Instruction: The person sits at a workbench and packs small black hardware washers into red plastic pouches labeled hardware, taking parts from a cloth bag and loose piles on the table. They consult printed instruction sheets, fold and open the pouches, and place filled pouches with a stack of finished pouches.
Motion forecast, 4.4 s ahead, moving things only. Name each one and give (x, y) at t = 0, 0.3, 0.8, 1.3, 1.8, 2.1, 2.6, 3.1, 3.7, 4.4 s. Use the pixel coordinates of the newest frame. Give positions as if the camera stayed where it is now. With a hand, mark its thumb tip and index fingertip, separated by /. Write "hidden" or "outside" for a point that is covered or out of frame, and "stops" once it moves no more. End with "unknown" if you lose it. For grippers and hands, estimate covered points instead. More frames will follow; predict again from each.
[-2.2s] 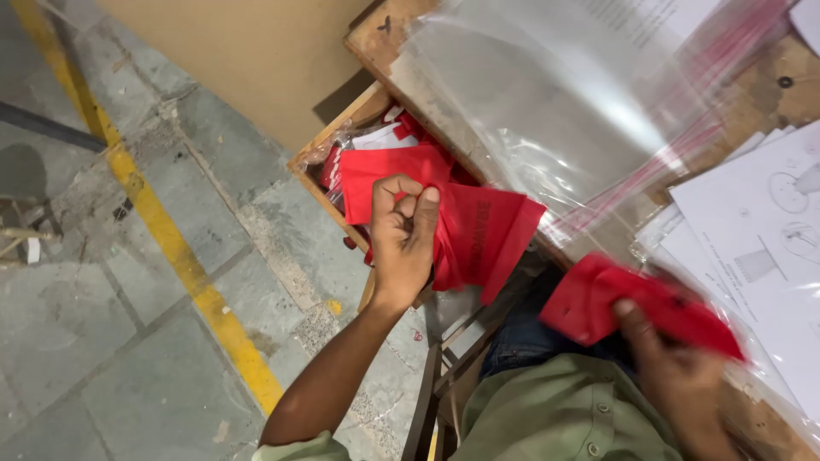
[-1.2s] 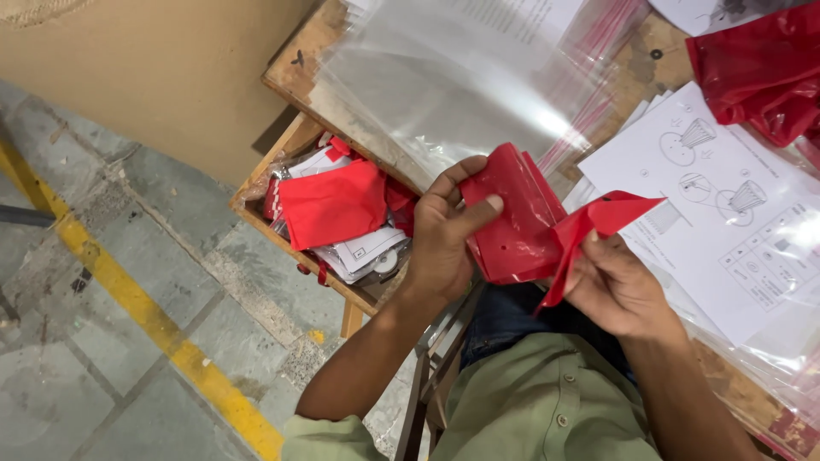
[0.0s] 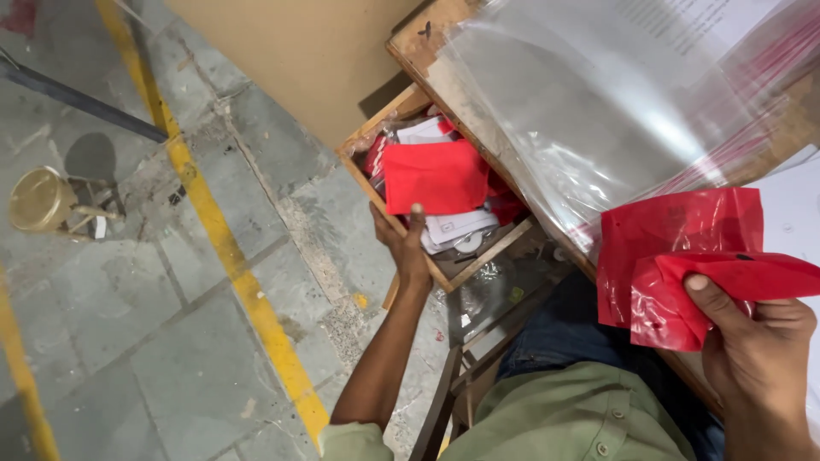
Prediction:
wooden drawer: (433, 186) (452, 172) hidden hidden hidden hidden hidden hidden hidden hidden
stack of flat red pouches: (673, 237) (656, 254) (686, 200) (618, 120) stops
red pouch labeled hardware: (711, 288) (703, 305) (742, 242) (666, 142) (641, 122) (710, 131) outside outside outside outside
flat red pouch: (434, 177) (446, 157) hidden hidden hidden hidden hidden hidden hidden hidden
left hand: (417, 204)/(371, 201) (445, 181)/(409, 172) (446, 182)/(452, 171) (525, 226)/(513, 194) (666, 149)/(686, 105) (726, 160)/(727, 152) outside outside outside outside
right hand: (696, 281)/(708, 266) (681, 301)/(690, 290) (718, 238)/(719, 217) (729, 198)/(769, 172) outside outside (810, 448)/(809, 410) outside outside outside

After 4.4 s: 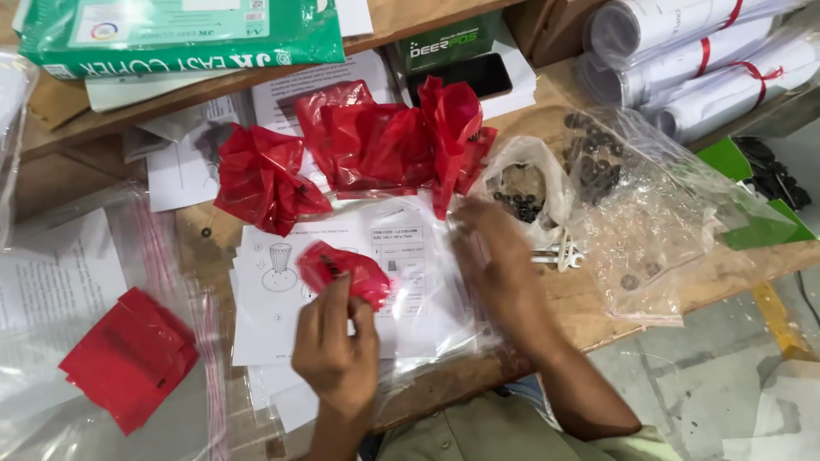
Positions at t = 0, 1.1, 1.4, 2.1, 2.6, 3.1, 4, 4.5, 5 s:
red pouch labeled hardware: (343, 273) (376, 299) (376, 299) (376, 299) (376, 299) (376, 299) (376, 299) (362, 313) (375, 320)
handful of small black bolts: hidden hidden hidden hidden (500, 226) (424, 290) (460, 300) (476, 305) hidden
left hand: (348, 296)/(342, 274) (406, 310)/(400, 277) (402, 312)/(397, 282) (404, 327)/(391, 290) (392, 303)/(411, 279) (386, 285)/(427, 256) (465, 302)/(470, 266) (392, 343)/(388, 325) (394, 337)/(389, 327)
right hand: (453, 239)/(451, 215) (514, 213)/(502, 193) (511, 207)/(500, 194) (504, 212)/(495, 202) (492, 226)/(489, 207) (451, 278)/(438, 259) (501, 280)/(455, 272) (491, 271)/(465, 279) (433, 320)/(423, 336)

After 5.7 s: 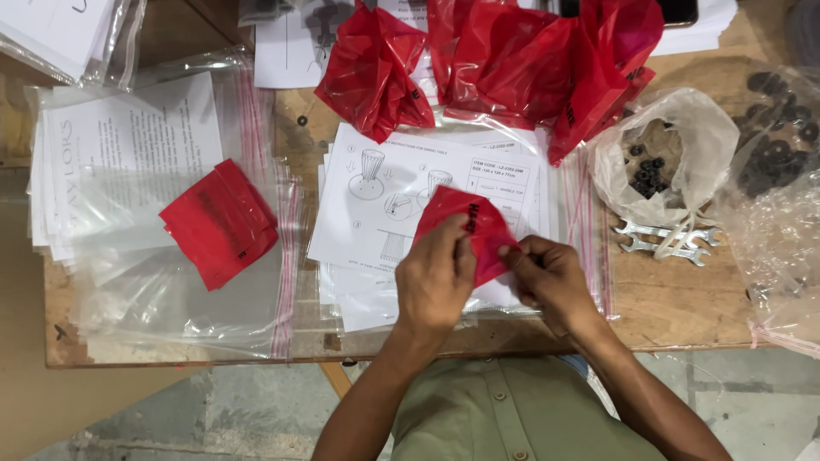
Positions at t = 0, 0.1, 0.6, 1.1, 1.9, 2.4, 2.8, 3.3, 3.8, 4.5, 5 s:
red pouch labeled hardware: (464, 234) (471, 230) (450, 232) (466, 224) (482, 221) (498, 225) (490, 224) (492, 228) (478, 240) (498, 236) (523, 231)
handful of small black bolts: hidden hidden (558, 261) (534, 260) hidden hidden hidden hidden hidden hidden hidden
small silver wrench: (664, 250) (664, 250) (664, 250) (664, 250) (664, 250) (664, 250) (604, 247) (517, 243) hidden hidden hidden
clear plastic bag of washers: (773, 205) (773, 205) (773, 205) (773, 205) (773, 205) (773, 205) (773, 205) (773, 205) (773, 205) (773, 205) outside
left hand: (465, 243)/(460, 216) (462, 245)/(459, 224) (476, 258)/(484, 228) (499, 270)/(502, 227) (490, 267)/(496, 219) (503, 260)/(508, 216) (492, 263)/(498, 215) (479, 267)/(490, 211) (471, 273)/(482, 210) (471, 261)/(477, 207) (539, 267)/(554, 219)
right hand: (506, 256)/(507, 271) (524, 249)/(519, 260) (639, 215)/(532, 234) (597, 217)/(514, 236) (593, 219)/(507, 219) (654, 257)/(658, 224) (623, 243)/(634, 220) (567, 275)/(547, 248) (513, 248)/(487, 217) (675, 360)/(666, 328) outside

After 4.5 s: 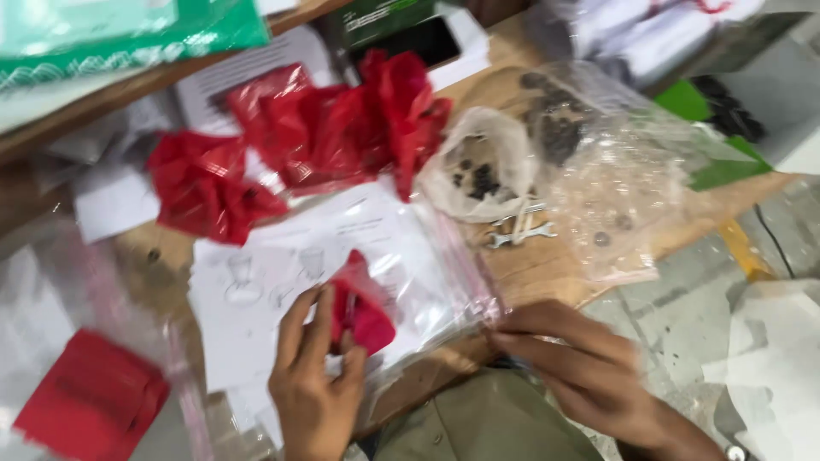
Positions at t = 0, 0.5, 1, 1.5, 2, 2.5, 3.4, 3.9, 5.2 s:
red pouch labeled hardware: (359, 305) (374, 283) (378, 284) (382, 278) (381, 271) stops
left hand: (345, 338)/(325, 288) (409, 314)/(401, 268) (420, 316)/(412, 270) (423, 306)/(407, 264) (435, 311)/(418, 273) (430, 315)/(411, 277) (437, 311)/(420, 276) (343, 300)/(377, 263) (318, 318)/(350, 257)
right hand: (524, 355)/(502, 334) (661, 187)/(631, 159) (669, 164)/(673, 155) (689, 131)/(633, 115) (629, 114)/(590, 97) (632, 107)/(599, 82) (798, 260)/(796, 244) (391, 340)/(358, 326) (422, 282)/(417, 273)

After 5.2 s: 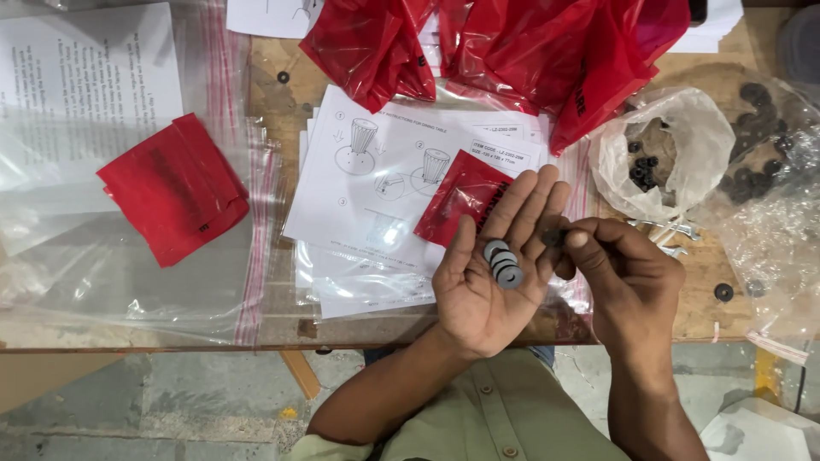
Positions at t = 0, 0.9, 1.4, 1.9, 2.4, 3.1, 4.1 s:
clear plastic bag of washers: (769, 211) (769, 211) (769, 211) (769, 211) (769, 211) (769, 211) (818, 224)
handful of dark washers: (504, 264) (502, 268) (500, 267) (504, 270) (508, 275) (514, 276) (543, 282)
single dark washer: (553, 234) (539, 222) (538, 221) (550, 228) (551, 231) (560, 234) hidden
left hand: (465, 217)/(530, 175) (458, 217)/(530, 179) (456, 219)/(530, 177) (464, 223)/(532, 185) (469, 225)/(539, 190) (474, 227)/(546, 193) (506, 230)/(581, 202)
right hand: (576, 240)/(573, 228) (525, 306)/(539, 265) (539, 287)/(547, 259) (562, 237)/(564, 223) (591, 228)/(586, 206) (559, 254)/(576, 216) (730, 317)/(733, 313)

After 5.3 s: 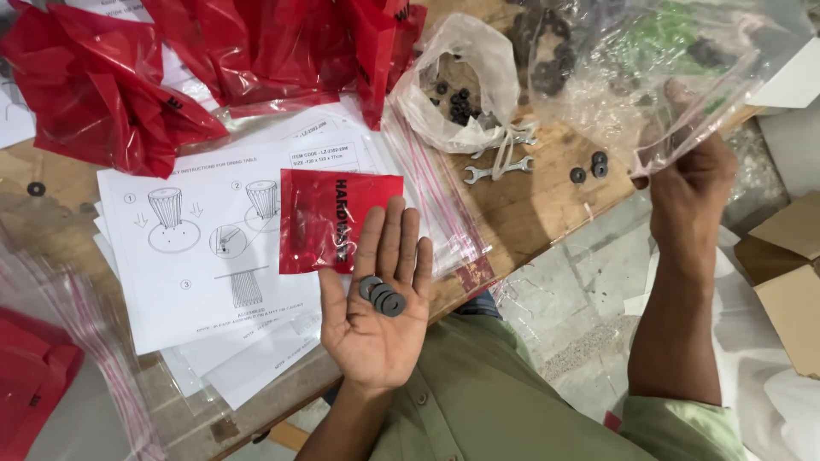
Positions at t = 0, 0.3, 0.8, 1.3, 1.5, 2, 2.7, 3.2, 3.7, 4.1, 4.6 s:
clear plastic bag of washers: (641, 70) (480, 142) (480, 142) (480, 142) (480, 142) (480, 142) (480, 142) (480, 142) (480, 142) (599, 83) (582, 90)
handful of dark washers: (382, 296) (368, 295) (370, 290) (361, 289) (359, 288) (357, 288) (361, 285) (364, 285) (366, 279) (381, 264) (363, 277)
left hand: (320, 266)/(378, 210) (301, 271)/(365, 204) (304, 262)/(367, 201) (289, 265)/(357, 194) (275, 268)/(352, 192) (277, 268)/(349, 196) (284, 269)/(348, 195) (289, 267)/(352, 194) (279, 267)/(347, 196) (295, 248)/(369, 185) (271, 265)/(344, 196)
right hand: (654, 135)/(654, 119) (527, 238)/(521, 226) (407, 313)/(406, 285) (444, 299)/(421, 296) (429, 293)/(421, 279) (446, 280)/(447, 267) (528, 213)/(524, 204) (414, 273)/(409, 255) (470, 239)/(457, 227) (679, 194)/(629, 155) (535, 74)/(526, 72)

